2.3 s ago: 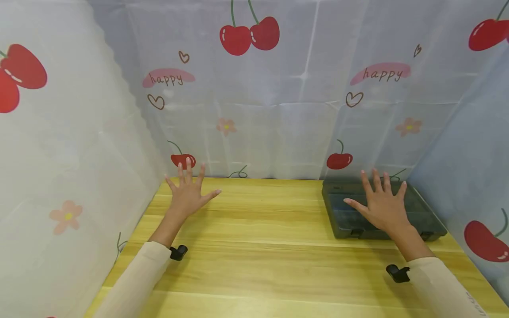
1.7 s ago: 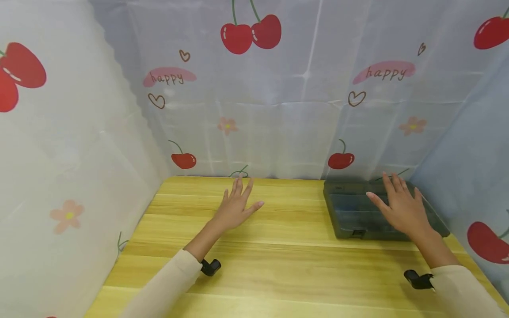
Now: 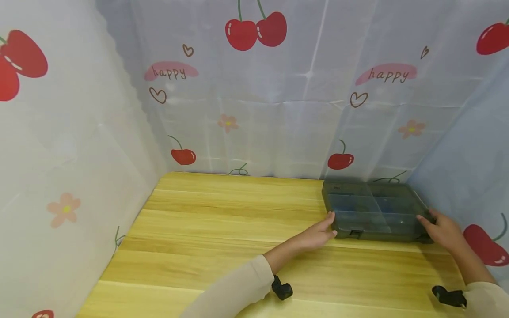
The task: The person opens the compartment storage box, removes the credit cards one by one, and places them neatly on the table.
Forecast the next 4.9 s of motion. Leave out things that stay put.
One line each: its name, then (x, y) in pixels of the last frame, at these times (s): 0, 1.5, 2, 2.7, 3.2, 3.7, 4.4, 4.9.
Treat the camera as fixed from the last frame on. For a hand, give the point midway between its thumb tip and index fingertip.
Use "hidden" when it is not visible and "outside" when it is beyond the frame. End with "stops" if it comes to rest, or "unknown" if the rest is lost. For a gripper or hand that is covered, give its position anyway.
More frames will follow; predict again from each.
translucent gray compartment storage box: (377, 211) (355, 215) (336, 215) (314, 216) (296, 215) (283, 213) stops
left hand: (338, 221) (310, 225) (290, 225) (266, 226) (248, 227) (236, 225) (230, 211) (236, 200)
right hand: (428, 211) (401, 222) (384, 225) (361, 226) (343, 225) (330, 223) (327, 221) (323, 226)

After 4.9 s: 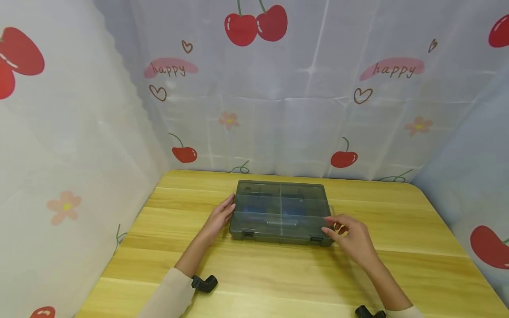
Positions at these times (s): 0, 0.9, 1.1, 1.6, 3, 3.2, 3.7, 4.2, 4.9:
right hand: (325, 225) (320, 240) (319, 240) (320, 245) (319, 241) (313, 239) (292, 237) (268, 239) (253, 236)

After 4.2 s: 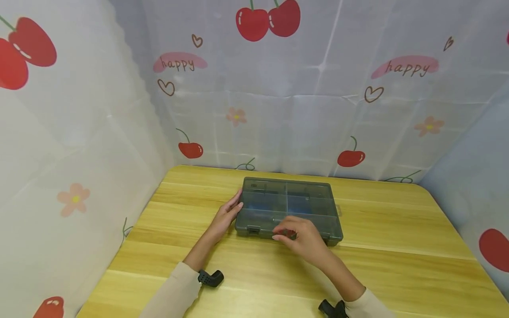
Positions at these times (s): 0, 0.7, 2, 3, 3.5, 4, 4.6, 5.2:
right hand: (275, 236) (260, 234) stops

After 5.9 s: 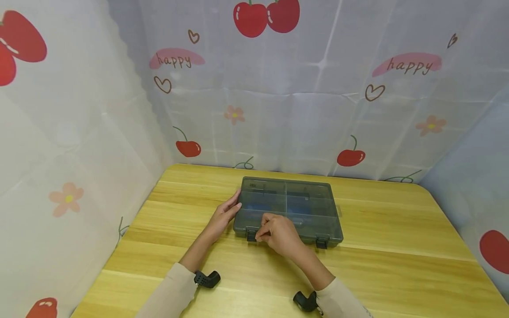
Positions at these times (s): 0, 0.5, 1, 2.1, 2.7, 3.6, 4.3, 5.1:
translucent gray compartment storage box: (286, 209) (287, 211) (287, 211) (287, 211) (288, 213) (288, 218) stops
left hand: (243, 196) (243, 197) (241, 196) (236, 223) (238, 225) (236, 225) (237, 219) (239, 205)
right hand: (258, 239) (258, 239) (285, 230) (343, 232) (341, 235) (347, 236) (353, 229) (356, 216)

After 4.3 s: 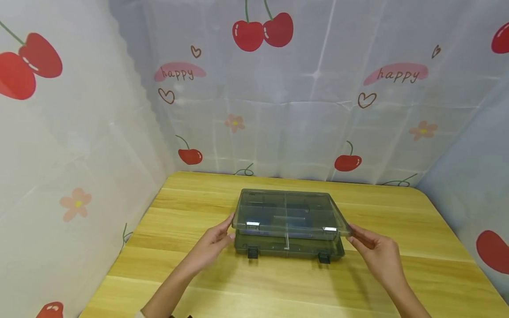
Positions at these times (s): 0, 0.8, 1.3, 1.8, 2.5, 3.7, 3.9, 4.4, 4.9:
left hand: (237, 222) (240, 209) (240, 196) (242, 185) (244, 180) (246, 188) (246, 187) (247, 187) (245, 190)
right hand: (351, 230) (353, 217) (353, 202) (352, 190) (346, 181) (333, 190) (332, 191) (331, 190) (331, 194)

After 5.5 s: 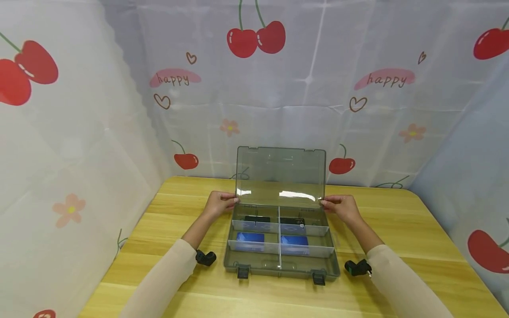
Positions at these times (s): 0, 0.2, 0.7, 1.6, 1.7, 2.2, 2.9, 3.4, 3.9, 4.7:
left hand: (240, 198) (239, 199) (238, 199) (238, 202) (238, 203) (237, 205) (231, 205) (228, 212) (229, 214) (233, 219)
right hand: (325, 200) (324, 201) (325, 204) (324, 206) (323, 207) (323, 210) (325, 210) (329, 207) (326, 211) (317, 212)

